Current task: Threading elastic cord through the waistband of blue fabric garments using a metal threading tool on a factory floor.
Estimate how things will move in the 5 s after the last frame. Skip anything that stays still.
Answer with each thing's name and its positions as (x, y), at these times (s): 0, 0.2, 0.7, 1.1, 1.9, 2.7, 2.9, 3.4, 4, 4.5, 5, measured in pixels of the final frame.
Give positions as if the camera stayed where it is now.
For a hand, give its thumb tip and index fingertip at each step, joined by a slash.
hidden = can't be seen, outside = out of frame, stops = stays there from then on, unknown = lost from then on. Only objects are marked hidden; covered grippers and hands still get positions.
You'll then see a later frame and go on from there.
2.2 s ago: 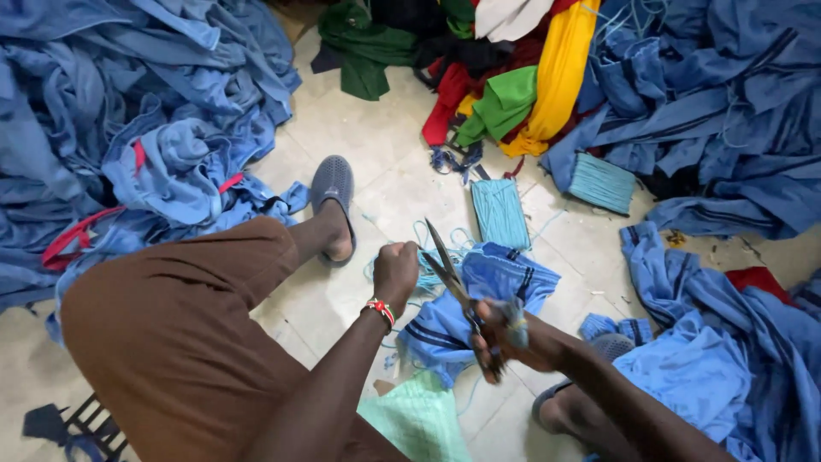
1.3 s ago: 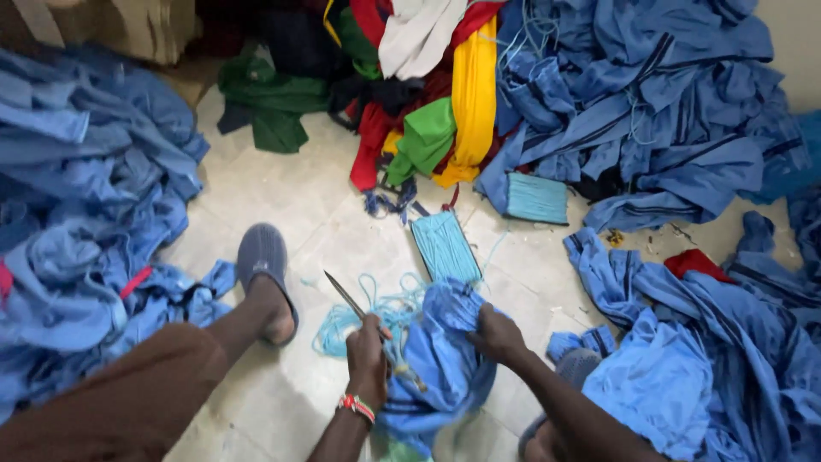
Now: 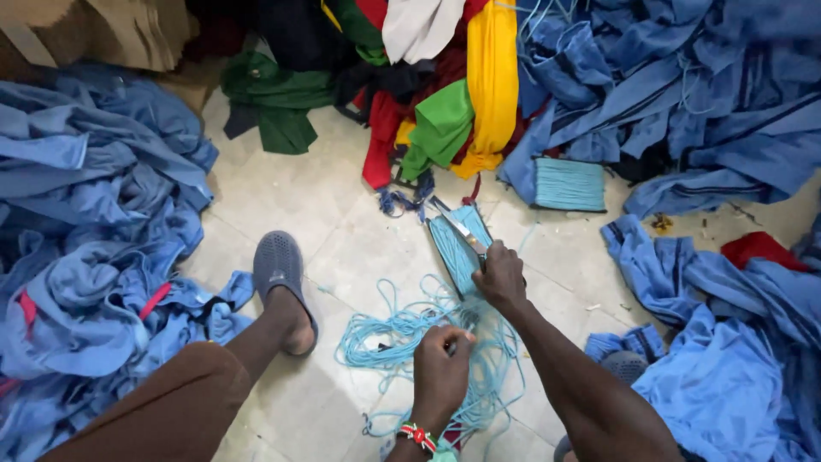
large metal scissors: (470, 240) (470, 248) (495, 288) stops
curved metal threading tool: hidden hidden (498, 333) (517, 384) outside outside outside outside outside outside outside
loose light blue elastic cord: (410, 344) (407, 354) (408, 416) outside outside outside outside outside outside stops
left hand: (465, 342)/(471, 348) (469, 344)/(474, 348) (496, 374)/(504, 372) (510, 435)/(534, 404) outside outside outside outside outside outside outside
right hand: (480, 273)/(489, 264) (486, 269)/(482, 276) (507, 366)/(486, 352) outside outside outside outside outside outside outside outside

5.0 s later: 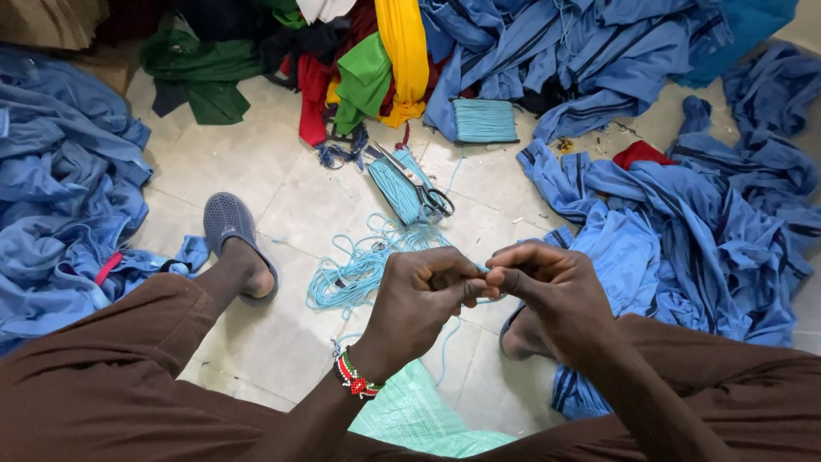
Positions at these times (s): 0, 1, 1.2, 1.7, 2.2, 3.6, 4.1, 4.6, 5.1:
blue garment with dark stripes: hidden hidden hidden hidden hidden (424, 290) (444, 266) (478, 289) (459, 254)
curved metal threading tool: (472, 285) hidden hidden hidden (549, 309) hidden hidden (590, 175) (645, 112)
loose light blue elastic cord: (366, 269) (389, 266) (403, 264) (404, 263) (367, 271) (354, 374) (376, 344) (379, 343) (384, 351)
left hand: (488, 282)/(487, 279) (477, 286)/(486, 292) (469, 290)/(484, 292) (484, 286)/(489, 297) (490, 280)/(487, 265) (388, 241)/(422, 207) (397, 261)/(425, 208) (424, 273)/(456, 239) (371, 251)/(401, 217)
right hand: (493, 277)/(487, 272) (474, 266)/(454, 273) (479, 279)/(470, 296) (475, 286)/(465, 267) (567, 295)/(587, 283) (480, 225)/(516, 221) (538, 225)/(582, 207) (550, 221)/(586, 217) (594, 184)/(631, 184)

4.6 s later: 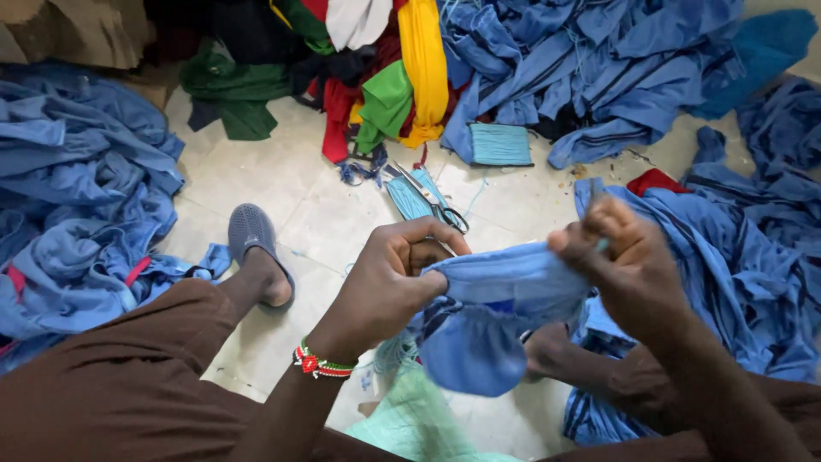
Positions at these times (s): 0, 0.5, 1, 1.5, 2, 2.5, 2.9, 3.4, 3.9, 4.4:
blue garment with dark stripes: (488, 308) (470, 274) (453, 316) (478, 277) (446, 363) (454, 301) (476, 298) (478, 309) (481, 308) (474, 305)
curved metal threading tool: (595, 205) (647, 151) (467, 259) (607, 156) (480, 235) (545, 220) (607, 205) (500, 230) (534, 207) (542, 182)
loose light blue elastic cord: (391, 353) (396, 361) (365, 318) (405, 356) (362, 290) (380, 368) (385, 367) (395, 354) (350, 294) (347, 311)
left hand: (437, 290)/(468, 259) (389, 267)/(418, 236) (449, 291)/(477, 268) (399, 269)/(430, 238) (472, 320)/(469, 307) (392, 242)/(390, 241) (420, 270)/(428, 253) (438, 264)/(428, 253) (447, 294)/(458, 246) (450, 274)/(443, 218)
right hand: (558, 247)/(592, 245) (600, 214)/(636, 216) (483, 310)/(505, 292) (571, 221)/(603, 226) (486, 337)/(509, 298) (513, 282)/(566, 261) (546, 254)/(600, 242) (501, 309)/(535, 281) (525, 275)/(562, 257) (527, 291)/(541, 235)

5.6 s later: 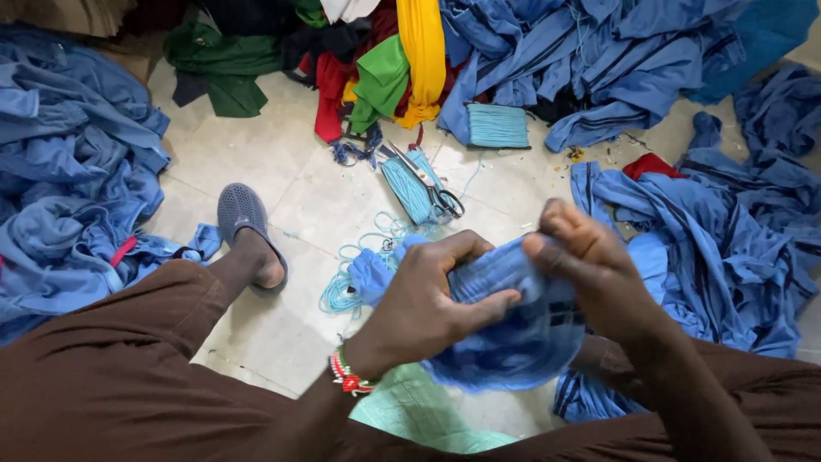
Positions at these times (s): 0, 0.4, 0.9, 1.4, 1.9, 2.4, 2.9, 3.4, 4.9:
large metal scissors: (426, 182) (426, 182) (426, 182) (426, 182) (424, 184) (473, 234) (457, 251) (477, 219) (520, 157)
blue garment with dark stripes: (500, 321) (503, 310) (393, 288) (386, 241) (395, 237) (423, 266) (422, 286) (430, 286) (474, 316)
loose light blue elastic cord: (359, 269) (351, 272) (419, 236) stops
left hand: (509, 299)/(497, 273) (475, 269)/(488, 251) (365, 228)/(367, 215) (371, 205)/(369, 198) (386, 205)/(388, 202) (418, 222)/(423, 202) (409, 235)/(405, 208) (429, 253)/(440, 243) (475, 271)/(480, 254)
right hand: (538, 244)/(557, 243) (572, 220)/(592, 221) (467, 266)/(457, 296) (446, 220)/(450, 205) (438, 213)/(439, 215) (471, 321)/(497, 281) (456, 331)/(502, 295) (465, 292)/(481, 273) (486, 255)/(500, 238)

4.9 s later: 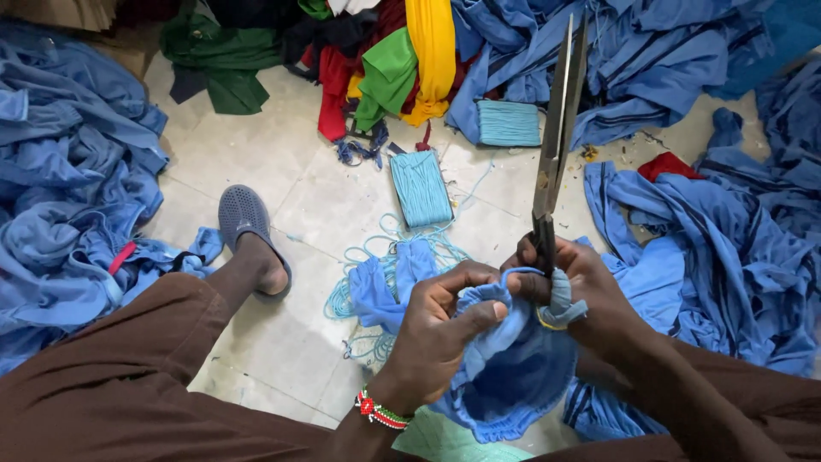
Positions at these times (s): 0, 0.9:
large metal scissors: (548, 180) (506, 229)
blue garment with dark stripes: (500, 359) (485, 371)
right hand: (512, 289)/(526, 268) (490, 275)/(488, 282)

